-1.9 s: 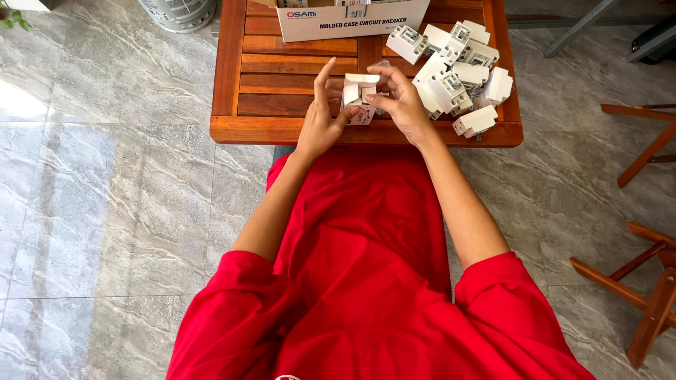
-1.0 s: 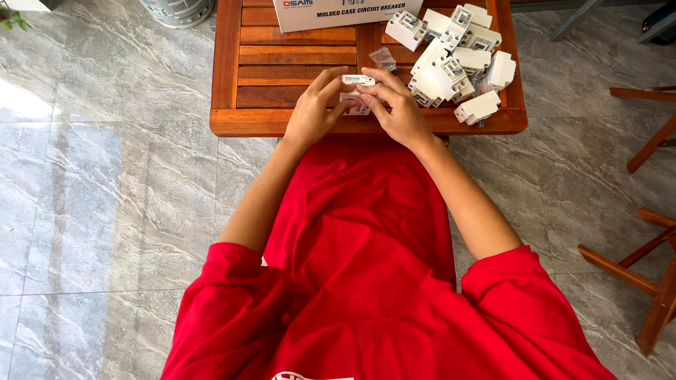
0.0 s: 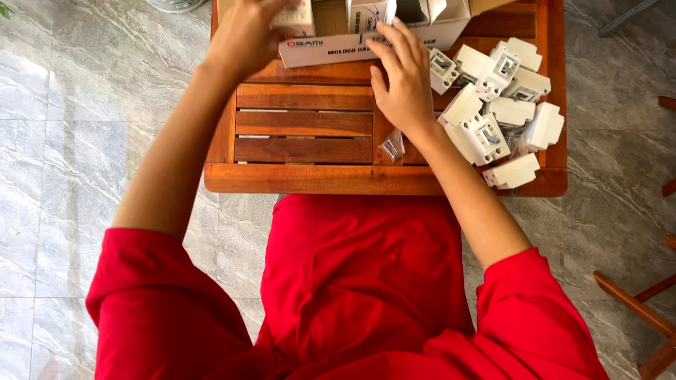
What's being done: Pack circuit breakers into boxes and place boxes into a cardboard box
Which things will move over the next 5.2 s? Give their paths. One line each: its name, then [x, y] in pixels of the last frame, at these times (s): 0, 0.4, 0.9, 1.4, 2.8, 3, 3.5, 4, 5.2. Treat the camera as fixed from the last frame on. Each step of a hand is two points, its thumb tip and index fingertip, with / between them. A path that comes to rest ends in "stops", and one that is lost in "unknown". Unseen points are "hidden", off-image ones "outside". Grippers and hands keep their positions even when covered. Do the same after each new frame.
white circuit breaker: [485, 137] [485, 137] [471, 140] [370, 146] [386, 163] [389, 162] [386, 156] [381, 164] [387, 164]
left hand: [297, 34]/[299, 7] [321, 63]/[337, 34] [383, 131]/[392, 111] [358, 154]/[364, 128] [371, 157]/[388, 141] [374, 160]/[390, 145] [376, 163]/[381, 130] [362, 153]/[380, 146] [364, 146]/[379, 133]
right hand: [375, 65]/[368, 42] [385, 73]/[388, 49] [456, 144]/[485, 130] [357, 170]/[380, 141] [376, 176]/[387, 141] [378, 177]/[385, 162] [385, 175]/[405, 143] [385, 180]/[403, 143] [376, 186]/[409, 142]

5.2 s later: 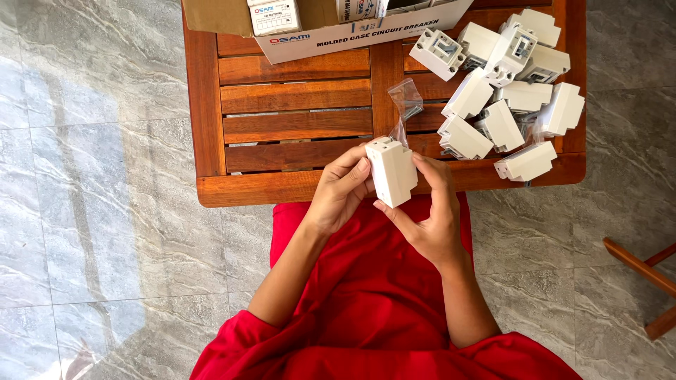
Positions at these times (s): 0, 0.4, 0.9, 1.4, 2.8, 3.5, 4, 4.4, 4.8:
white circuit breaker: [392, 172] [394, 168] [390, 166] [384, 161] [442, 176] [369, 155] [352, 131] stops
small white breaker box: hidden hidden hidden hidden hidden [351, 128] [367, 138] stops
left hand: [366, 158]/[381, 141] [369, 161]/[386, 139] [376, 174]/[378, 137] [367, 170]/[368, 134] unknown
right hand: [382, 202]/[417, 157] [386, 202]/[423, 155] [395, 198]/[408, 157] [399, 194]/[410, 155] [469, 168]/[435, 154] [369, 170]/[394, 136] [340, 144]/[370, 126] [394, 138]/[410, 119] [388, 140]/[393, 128]

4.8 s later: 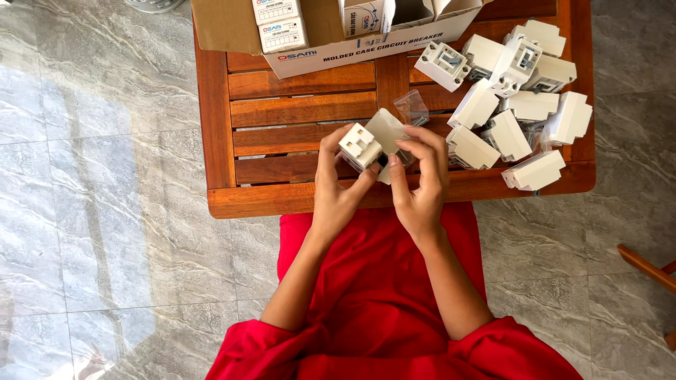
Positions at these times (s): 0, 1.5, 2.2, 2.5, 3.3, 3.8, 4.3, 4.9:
small white breaker box: [375, 151] [363, 153] [365, 151] [364, 151] [361, 153] [363, 154] [367, 158] outside
clear bag of screws: [411, 108] [377, 165] hidden hidden hidden hidden hidden hidden
left hand: [377, 166]/[350, 127] [387, 177]/[356, 130] [386, 180]/[341, 125] [385, 177]/[354, 144] [378, 176]/[348, 133] [372, 171]/[350, 135] [363, 179]/[368, 139] outside
right hand: [393, 152]/[398, 141] [381, 169]/[371, 149] [376, 168]/[363, 154] [370, 177]/[367, 159] [364, 162]/[361, 146] [357, 166]/[355, 159] [366, 175]/[355, 161] [372, 162]/[381, 136]

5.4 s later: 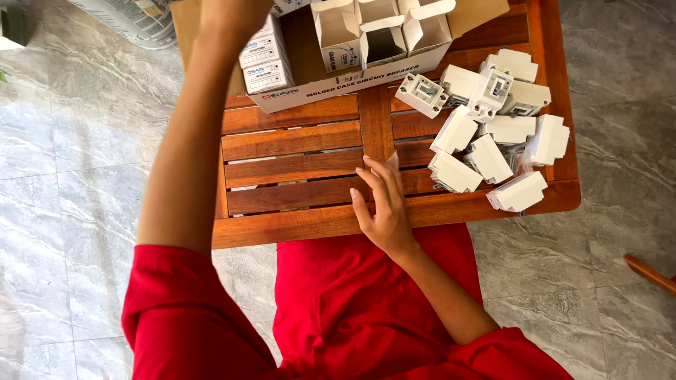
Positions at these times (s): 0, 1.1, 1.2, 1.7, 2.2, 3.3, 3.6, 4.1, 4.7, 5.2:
small white breaker box: [285, 5] [294, 17] stops
white circuit breaker: [421, 95] [421, 95] [421, 95] [392, 141] [357, 207] [363, 217] [379, 277] outside outside outside
left hand: [286, 21]/[272, 3] [357, 181]/[356, 162] [354, 191]/[355, 174] [337, 193]/[344, 176] [338, 192]/[350, 177] [347, 208]/[361, 197] [361, 274]/[375, 253] [380, 366]/[400, 330] outside/[428, 374] outside/[416, 359]
right hand: [353, 190]/[356, 170] [409, 149]/[416, 133] [419, 134]/[431, 110] [386, 158]/[405, 141] [353, 240]/[370, 210] [360, 248]/[374, 211] [378, 308]/[392, 264] outside outside outside

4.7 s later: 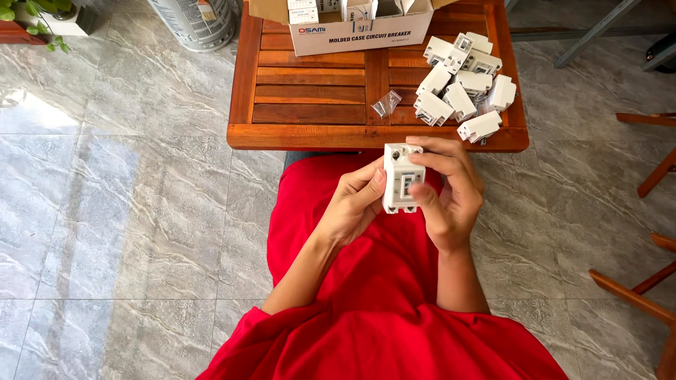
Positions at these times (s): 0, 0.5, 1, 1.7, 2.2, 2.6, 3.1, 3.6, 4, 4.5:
white circuit breaker: [404, 177] [395, 171] [396, 169] [398, 161] [394, 164] [392, 165] [386, 154] [387, 153] [390, 160] [403, 165]
left hand: [386, 169]/[404, 149] [376, 162]/[396, 143] [375, 160]/[397, 140] [374, 160]/[394, 137] [371, 164]/[390, 138] [372, 165]/[387, 126] [369, 162]/[361, 123] [373, 166]/[367, 128] [384, 175]/[370, 135] [384, 175]/[377, 139]
right hand: [410, 186]/[410, 154] [396, 204]/[400, 160] [395, 198]/[398, 184] [388, 198]/[422, 141] [390, 202]/[413, 146] [395, 207]/[411, 138] [395, 187]/[416, 140] [387, 193]/[415, 147] [381, 191]/[417, 137] [393, 188]/[415, 133]

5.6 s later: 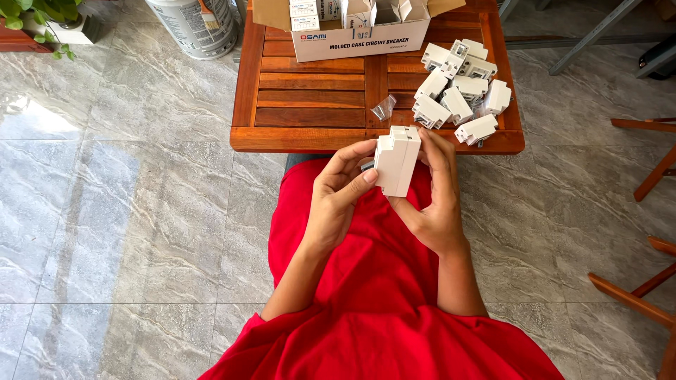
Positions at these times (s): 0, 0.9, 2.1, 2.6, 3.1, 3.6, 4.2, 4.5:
white circuit breaker: [396, 161] [405, 159] [433, 160] [361, 112] [349, 101] [351, 108] stops
small white breaker box: [358, 14] [358, 14] outside [352, 101] [351, 114] [356, 118] stops
clear bag of screws: [383, 108] [383, 108] [383, 108] [383, 108] [383, 108] [385, 108] [394, 94] [404, 73]
left hand: [377, 172]/[372, 142] [380, 169]/[391, 143] outside [366, 127]/[349, 98] [364, 131]/[347, 108] [369, 125]/[345, 102] [366, 122]/[350, 98] [367, 123]/[350, 96]
right hand: [385, 187]/[419, 132] [380, 189]/[434, 127] [442, 148]/[421, 140] [367, 109]/[381, 90] [349, 109]/[353, 97] [392, 115]/[389, 95] [394, 100]/[391, 93] [385, 103]/[405, 66]

